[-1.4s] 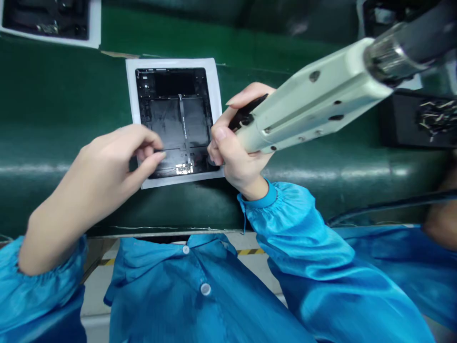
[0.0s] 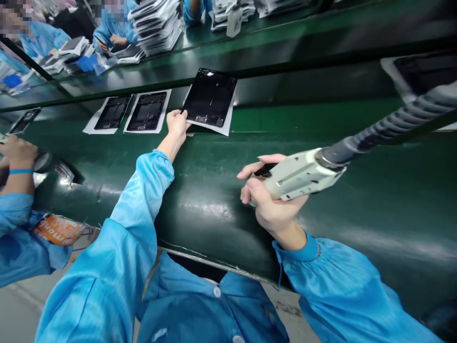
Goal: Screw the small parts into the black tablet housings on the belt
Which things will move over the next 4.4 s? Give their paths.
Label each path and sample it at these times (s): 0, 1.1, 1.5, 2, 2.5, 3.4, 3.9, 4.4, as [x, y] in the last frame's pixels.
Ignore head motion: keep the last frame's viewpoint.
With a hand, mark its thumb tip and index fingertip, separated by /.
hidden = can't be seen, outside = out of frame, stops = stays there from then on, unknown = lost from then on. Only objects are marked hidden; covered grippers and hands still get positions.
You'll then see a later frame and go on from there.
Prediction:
pale green electric screwdriver: [300, 175] [297, 172] [306, 166] [363, 136] [341, 145] [352, 148] [329, 156] [314, 164]
black tablet housing on white sheet: [211, 97] [196, 106] stops
black tablet housing on white sheet: [146, 111] [141, 110] [144, 122] [192, 162] [219, 166] [214, 166] stops
left hand: [186, 112]/[181, 110] [135, 138]/[143, 136] [141, 145]/[143, 145] [190, 205]/[200, 204] [224, 211]/[232, 213] [227, 183]/[229, 177] [236, 206]/[239, 201] [233, 199]/[241, 195]
right hand: [245, 182]/[259, 160] [246, 174]/[261, 157] [256, 168]/[271, 150] [290, 151]/[305, 130] [286, 153]/[292, 142] [297, 164]/[302, 138] [282, 169]/[294, 146] [281, 171]/[290, 149]

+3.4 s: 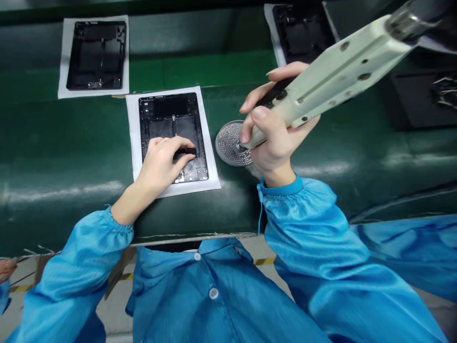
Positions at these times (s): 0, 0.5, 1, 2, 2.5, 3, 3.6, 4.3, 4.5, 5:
pale green electric screwdriver: [332, 78] [312, 91] [297, 105] [299, 107] [297, 108] [293, 122] [260, 127] [252, 118] [252, 117] [332, 83]
left hand: [190, 155]/[191, 148] [203, 177]/[206, 172] [200, 171]/[207, 165] [200, 163]/[204, 163] [201, 170]/[206, 168] [204, 175]/[206, 168] [207, 175]/[208, 172] [205, 174]/[207, 174] [202, 168]/[206, 172] [201, 169]/[202, 169]
right hand: [274, 110]/[268, 80] [258, 120]/[263, 89] [259, 123]/[259, 93] [244, 125]/[261, 93] [246, 127]/[259, 93] [237, 144]/[252, 107] [214, 149]/[222, 123] [208, 151]/[213, 122] [201, 151]/[214, 119] [266, 99]/[295, 66]

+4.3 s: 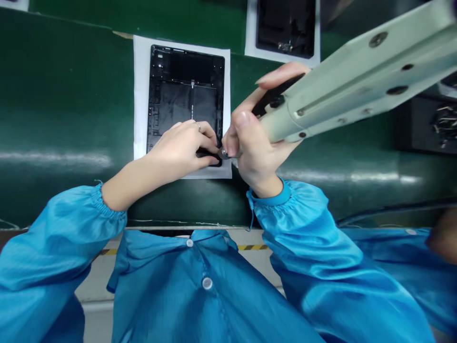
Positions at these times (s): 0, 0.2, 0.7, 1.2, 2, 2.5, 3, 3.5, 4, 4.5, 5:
pale green electric screwdriver: [346, 84] [355, 80] outside [433, 52] [372, 101] [317, 109] [310, 110] [334, 86] [400, 71] [340, 92] [299, 99]
black tablet housing on white sheet: [186, 105] [186, 105] [186, 105] [186, 105] [186, 105] [186, 105] [186, 105] [186, 110] [176, 98] outside outside
left hand: [213, 159]/[215, 159] [211, 152]/[214, 157] [211, 153]/[211, 153] [210, 149]/[208, 153] [208, 142]/[219, 137] [210, 140]/[222, 138] [211, 142]/[222, 141] [149, 167]/[119, 140] [118, 131]/[101, 140] outside outside
right hand: [252, 127]/[265, 87] [242, 124]/[278, 79] [361, 63]/[410, 21] [323, 103]/[341, 57] [266, 116]/[305, 78] [236, 122]/[268, 82] [224, 125]/[259, 94] [218, 125]/[253, 80] [278, 89]/[328, 54] [251, 106]/[286, 68] [239, 108]/[268, 69]

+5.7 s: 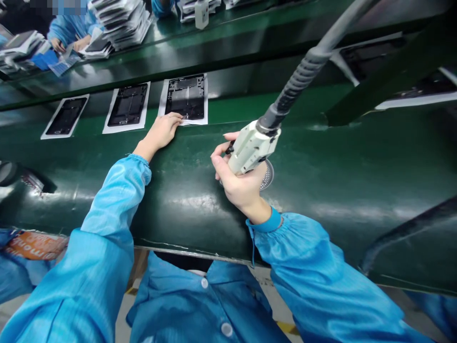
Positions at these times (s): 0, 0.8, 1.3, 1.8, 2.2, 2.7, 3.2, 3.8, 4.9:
pale green electric screwdriver: [251, 149] [285, 131] [281, 134] [277, 133] [272, 132] [267, 150] [247, 157] [243, 163] [246, 165]
black tablet housing on white sheet: [186, 98] [192, 133] [192, 152] [191, 157] stops
left hand: [178, 123]/[185, 125] [177, 161]/[185, 165] [189, 198]/[197, 190] [186, 197]/[200, 197] [202, 183]/[207, 179] [206, 182]/[207, 176] [211, 179]/[212, 172] [214, 196]/[220, 191] [213, 192]/[223, 189]
right hand: [213, 156]/[224, 137] [244, 144]/[246, 130] [241, 143]/[246, 133] [244, 149]/[244, 135] [238, 149]/[242, 128] [245, 141]/[251, 130] [232, 148]/[232, 135] [212, 148]/[222, 147] [263, 140]/[228, 170]

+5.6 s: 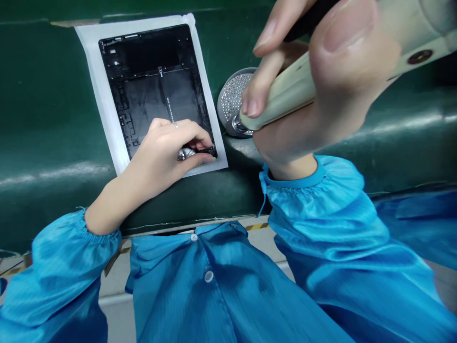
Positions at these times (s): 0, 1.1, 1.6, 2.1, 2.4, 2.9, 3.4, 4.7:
pale green electric screwdriver: hidden hidden hidden [295, 104] [288, 100] hidden [305, 88] hidden
left hand: [208, 155]/[206, 150] [216, 144]/[211, 144] [213, 145]/[210, 146] [203, 154]/[212, 149] [205, 152]/[214, 152] [205, 152]/[215, 152] [202, 178]/[214, 160] [194, 150]/[200, 156]

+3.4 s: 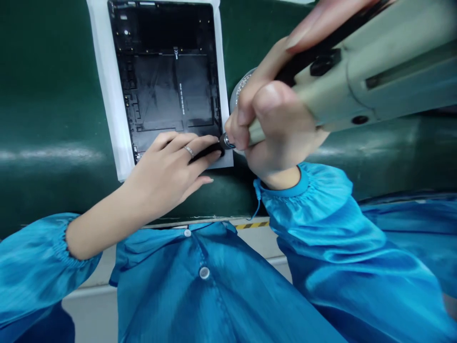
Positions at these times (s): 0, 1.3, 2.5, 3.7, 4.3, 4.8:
black tablet housing on white sheet: [169, 76] [169, 76] [169, 76] [169, 76] [166, 92] [96, 40]
left hand: [206, 173]/[220, 156] [202, 143]/[207, 150] [204, 121]/[210, 127] [202, 107]/[206, 115] [134, 174]/[122, 182] [27, 72]/outside

